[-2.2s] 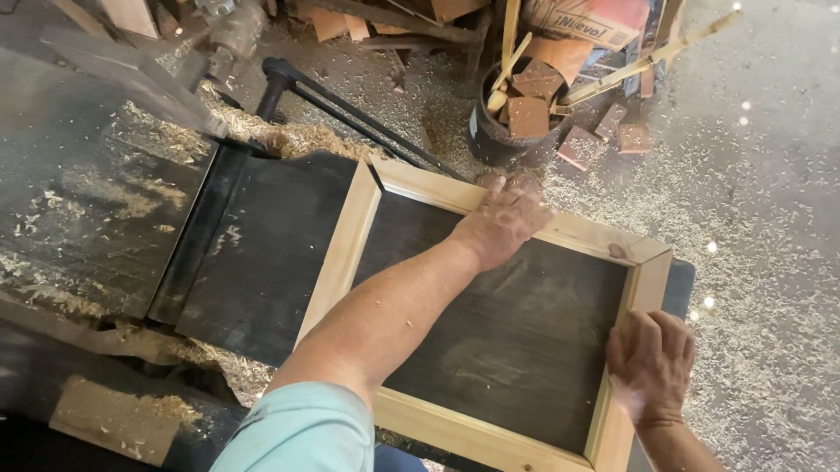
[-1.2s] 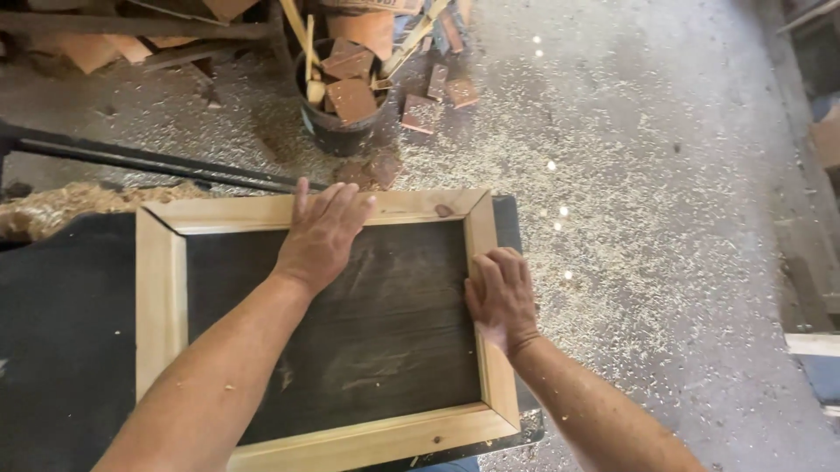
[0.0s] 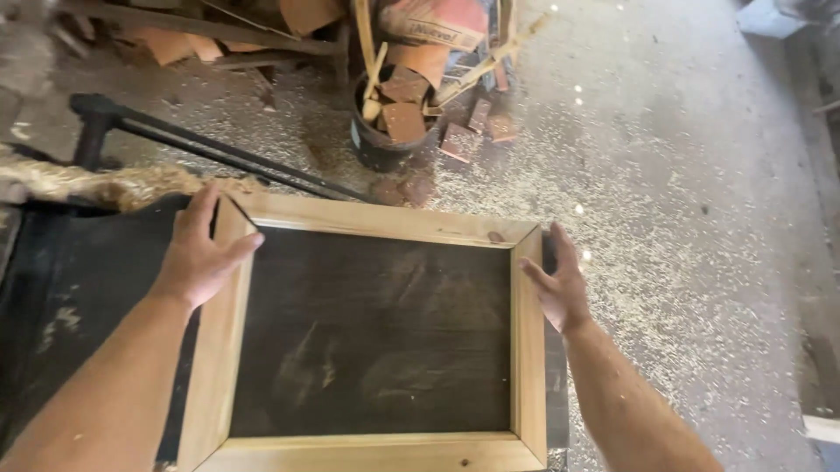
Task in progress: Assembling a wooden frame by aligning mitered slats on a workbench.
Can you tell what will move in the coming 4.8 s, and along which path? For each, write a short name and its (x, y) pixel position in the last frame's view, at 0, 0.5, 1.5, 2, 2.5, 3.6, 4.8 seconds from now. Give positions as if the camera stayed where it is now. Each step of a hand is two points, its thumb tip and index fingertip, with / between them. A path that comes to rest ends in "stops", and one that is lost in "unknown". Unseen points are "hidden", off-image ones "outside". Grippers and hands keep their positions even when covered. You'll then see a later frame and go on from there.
short mitered wooden slat: (529, 344) (524, 337) (523, 336) (516, 331) (514, 327) (519, 336) (540, 345)
left hand: (255, 239)/(215, 185) (261, 242)/(227, 185) (259, 247)/(222, 191) (256, 239)/(220, 183) (256, 239)/(221, 186) (254, 237)/(237, 193) (257, 235)/(243, 194)
right hand: (517, 257)/(554, 220) (502, 260)/(536, 214) (503, 262)/(533, 218) (498, 265)/(523, 217) (496, 267)/(522, 220) (501, 263)/(518, 221) (547, 258)/(555, 265)

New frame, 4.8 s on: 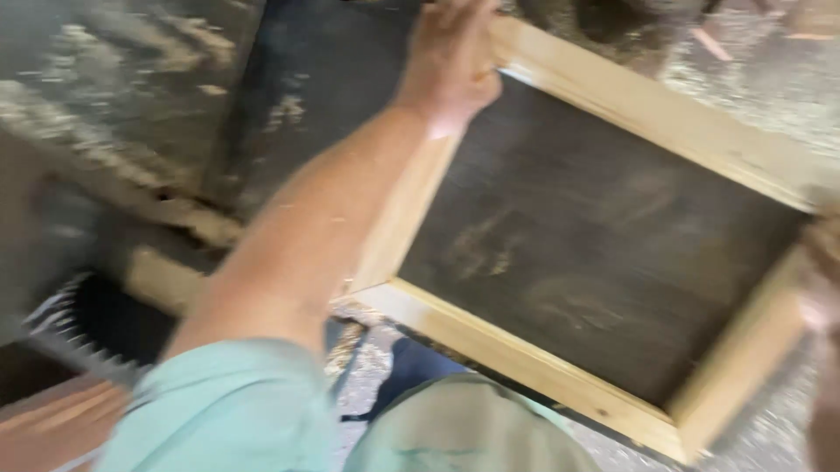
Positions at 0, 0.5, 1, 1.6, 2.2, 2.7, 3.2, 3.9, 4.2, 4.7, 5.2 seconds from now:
long mitered wooden slat with large knot: (663, 115) (623, 106) (628, 100) (657, 109) (662, 114) (668, 106) (666, 110) (662, 114) (648, 105) stops
short mitered wooden slat: (415, 177) (375, 178) (401, 173) (410, 169) (409, 172) (410, 169) (407, 174) (409, 175) (417, 176) stops
short mitered wooden slat: (752, 341) (762, 316) (759, 325) (747, 334) (755, 324) (764, 314) (762, 316) (752, 324) (744, 333) stops
left hand: (485, 74)/(497, 8) (440, 72)/(442, 61) (472, 68)/(473, 53) (476, 70)/outside (478, 67)/outside (482, 65)/outside (476, 68)/(489, 8) (480, 68)/(490, 2) (482, 74)/(494, 1) (485, 70)/(490, 8) (482, 70)/(489, 12)
right hand: outside (808, 220)/outside (803, 223)/outside (803, 216)/outside (805, 219)/outside (806, 220)/outside (807, 220)/outside (798, 218)/outside (788, 218)/outside (807, 216)/outside (804, 217)/outside

